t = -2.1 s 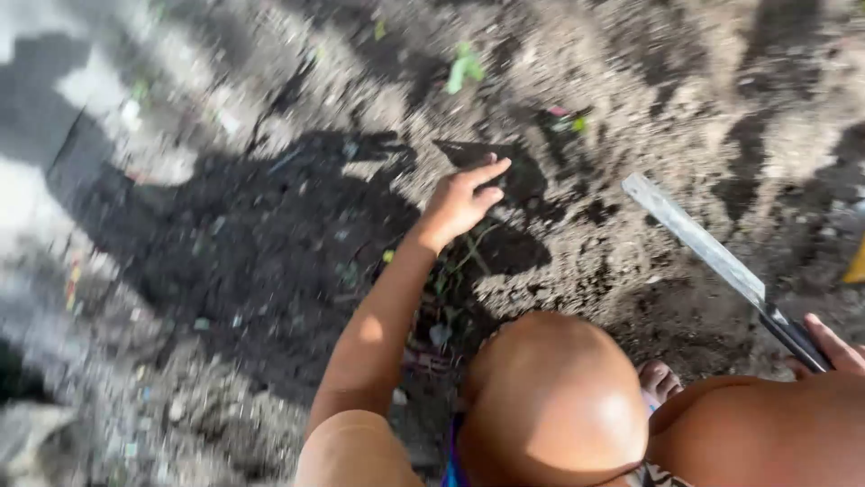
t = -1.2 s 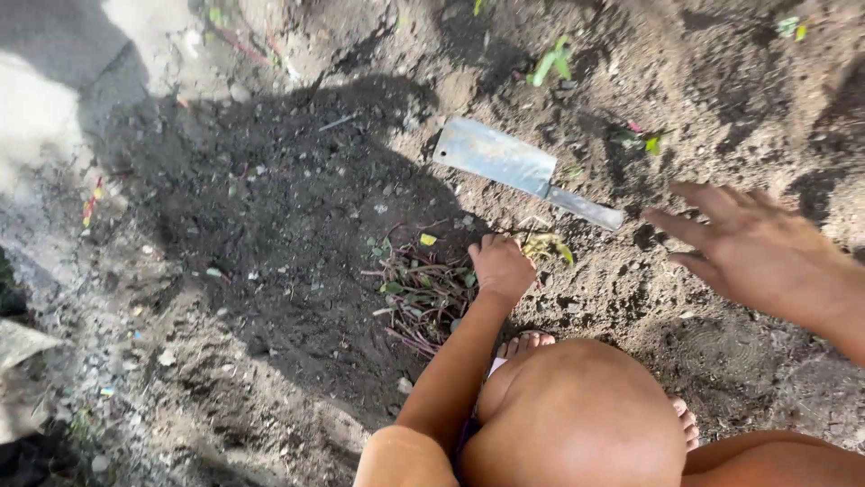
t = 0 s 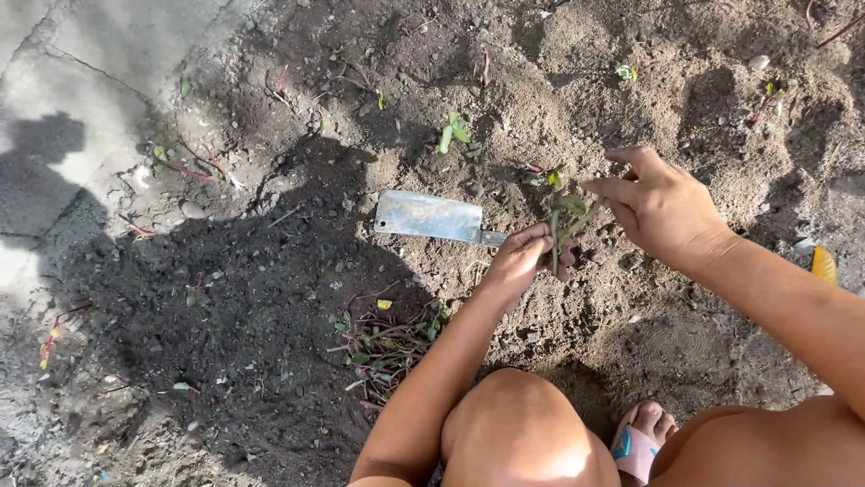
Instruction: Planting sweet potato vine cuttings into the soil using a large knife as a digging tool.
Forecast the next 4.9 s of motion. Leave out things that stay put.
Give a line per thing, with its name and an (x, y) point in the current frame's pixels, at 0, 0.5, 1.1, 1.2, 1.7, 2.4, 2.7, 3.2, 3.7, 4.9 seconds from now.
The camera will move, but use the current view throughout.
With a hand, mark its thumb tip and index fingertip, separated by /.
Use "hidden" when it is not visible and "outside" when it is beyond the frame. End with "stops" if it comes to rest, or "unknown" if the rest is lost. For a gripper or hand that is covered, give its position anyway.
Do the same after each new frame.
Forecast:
steel cleaver with dark handle: (453, 223) (453, 223) (453, 223) (453, 223) (453, 223) (450, 218) (483, 207) (803, 283) (787, 275) (758, 267)
small bunch of green-stemmed vine cuttings: (564, 227) (562, 189) (530, 203) (527, 206) (522, 212) (429, 229) (439, 213) (620, 149) (698, 145) (644, 193)
left hand: (551, 241)/(569, 235) (501, 218)/(503, 218) (549, 233)/(548, 223) (550, 234)/(547, 222) (534, 234)/(536, 220) (455, 236)/(445, 232) (451, 218)/(452, 213) (620, 176)/(619, 182) (699, 169)/(695, 175) (649, 211)/(644, 211)
right hand: (613, 194)/(583, 187) (618, 202)/(609, 194) (563, 235)/(558, 224) (559, 238)/(552, 226) (562, 249)/(554, 241) (528, 253)/(513, 228) (557, 256)/(552, 235) (822, 333)/(825, 314) (824, 356)/(818, 306) (770, 318)/(781, 294)

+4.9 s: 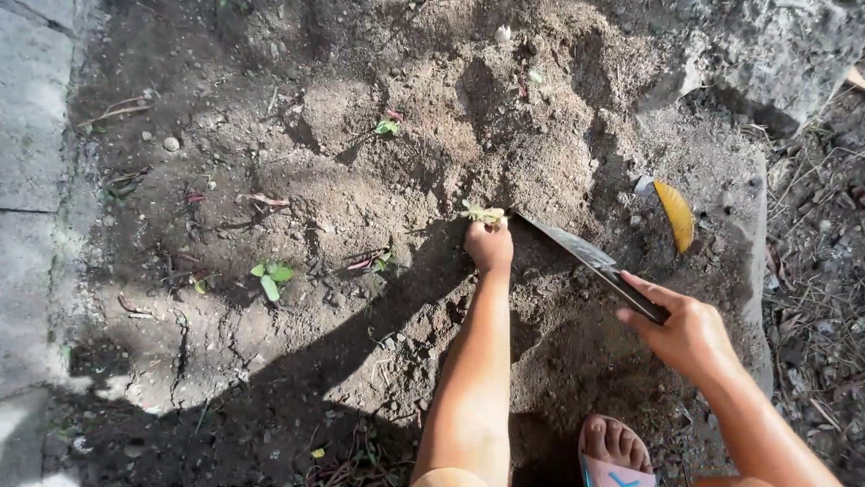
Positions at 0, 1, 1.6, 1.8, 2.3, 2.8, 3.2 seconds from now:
steel cleaver with dark handle: (591, 260) (622, 169) (623, 161) (623, 161) (625, 158) (660, 210) (572, 213)
small bunch of green-stemmed vine cuttings: (482, 214) (509, 180) stops
left hand: (502, 222)/(498, 224) (488, 220)/(470, 195) (518, 234)/(489, 177) (515, 245)/(490, 190) (512, 337)/(541, 282) (403, 403)/(455, 370) (423, 439)/(438, 376)
right hand: (621, 314)/(627, 274) (637, 245)/(648, 214) (553, 215)/(540, 155) (548, 243)/(556, 188) (648, 263)/(657, 222) (714, 311)/(728, 292) (634, 268)/(602, 223)

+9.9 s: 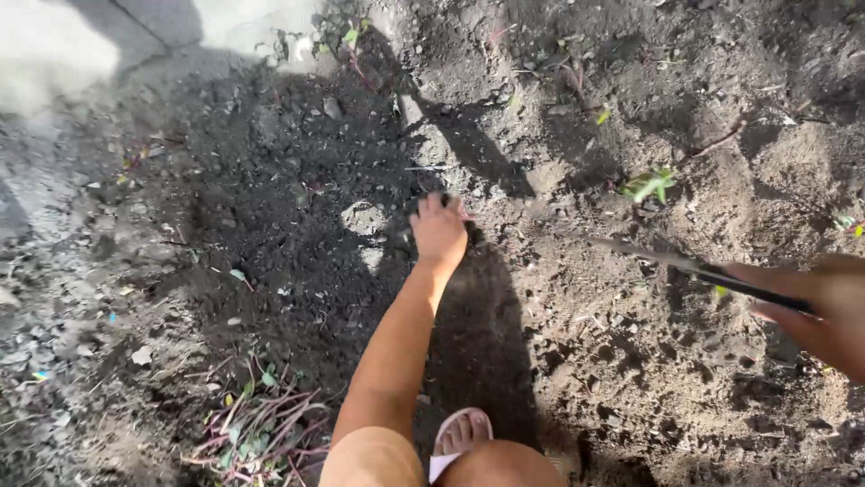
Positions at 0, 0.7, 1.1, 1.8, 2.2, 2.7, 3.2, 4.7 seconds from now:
steel cleaver with dark handle: (696, 271) (547, 181) (528, 177) (560, 243) stops
small bunch of leafy red-stemmed vine cuttings: hidden hidden hidden (382, 311) (399, 313) (364, 278) (377, 270) (404, 256)
left hand: (455, 220)/(460, 208) (423, 262)/(423, 241) (420, 252)/(422, 234) (335, 293)/(333, 278) (384, 298)/(386, 297) (357, 291)/(360, 286) (406, 286)/(407, 279) (428, 277)/(426, 274)
right hand: (713, 294)/(689, 251) (558, 213)/(541, 192) (532, 203)/(528, 172) (444, 290)/(444, 278) (447, 314)/(454, 307) (444, 290)/(448, 287) (417, 285)/(417, 280) (428, 285)/(432, 276)

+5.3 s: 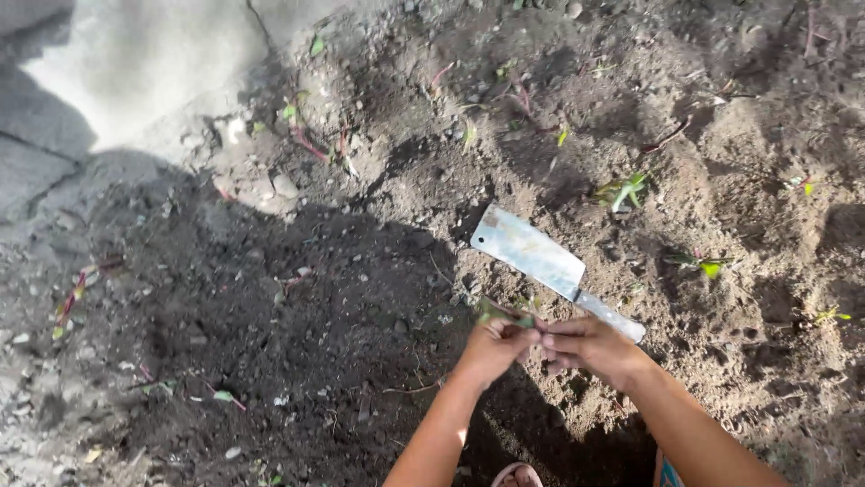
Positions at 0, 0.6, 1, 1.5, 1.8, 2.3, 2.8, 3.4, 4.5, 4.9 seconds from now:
steel cleaver with dark handle: (551, 268) (547, 274) (589, 266) (530, 202) (533, 200) (535, 196) (617, 367) (573, 327) (607, 330) (583, 316)
small bunch of leafy red-stemmed vine cuttings: (508, 318) (450, 299) (409, 264) (364, 240) (443, 216) (455, 200) (474, 189) (468, 201) stops
left hand: (536, 338)/(534, 328) (476, 290)/(465, 289) (433, 253)/(425, 247) (396, 228)/(383, 222) (459, 205)/(451, 208) (461, 205)/(454, 204) (474, 205)/(466, 209) (473, 222)/(442, 158) (459, 301)/(461, 282) (450, 368)/(448, 350)
right hand: (550, 347)/(536, 342) (609, 339)/(614, 312) (670, 326)/(662, 291) (590, 240)/(565, 216) (561, 216)/(552, 191) (579, 227)/(573, 198) (693, 448)/(680, 387) (495, 223)/(510, 178) (703, 412)/(681, 355) (651, 376)/(631, 323)

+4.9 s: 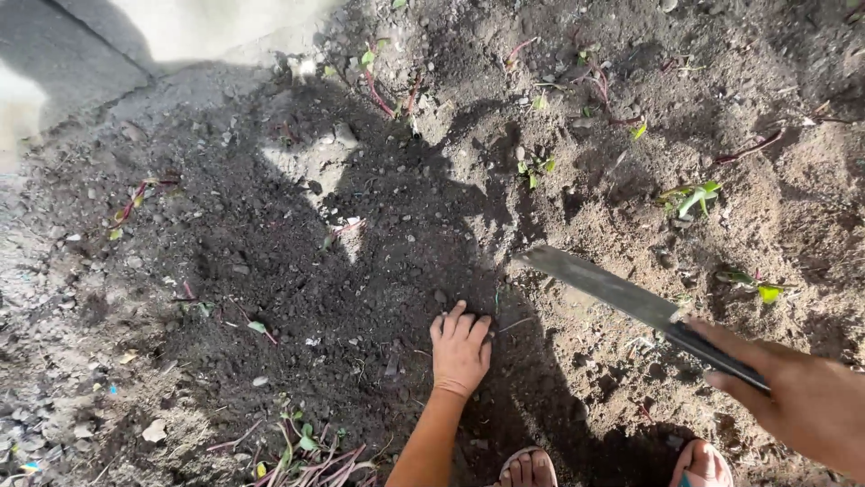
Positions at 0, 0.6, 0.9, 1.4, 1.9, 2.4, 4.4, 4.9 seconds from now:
steel cleaver with dark handle: (642, 308) (500, 250) (492, 200) (597, 213) (684, 271) (642, 260) (536, 381) (536, 381)
left hand: (487, 339)/(489, 320) (492, 338)/(489, 323) (490, 340)/(492, 320) (488, 341)/(491, 321) (486, 342)/(488, 323) (487, 341)/(488, 317) (431, 341)/(419, 331) (439, 323)/(438, 301)
right hand: (710, 378)/(695, 323) (517, 316)/(522, 276) (502, 247)/(511, 216) (628, 254)/(624, 236) (733, 336)/(719, 289) (689, 316)/(667, 280) unknown

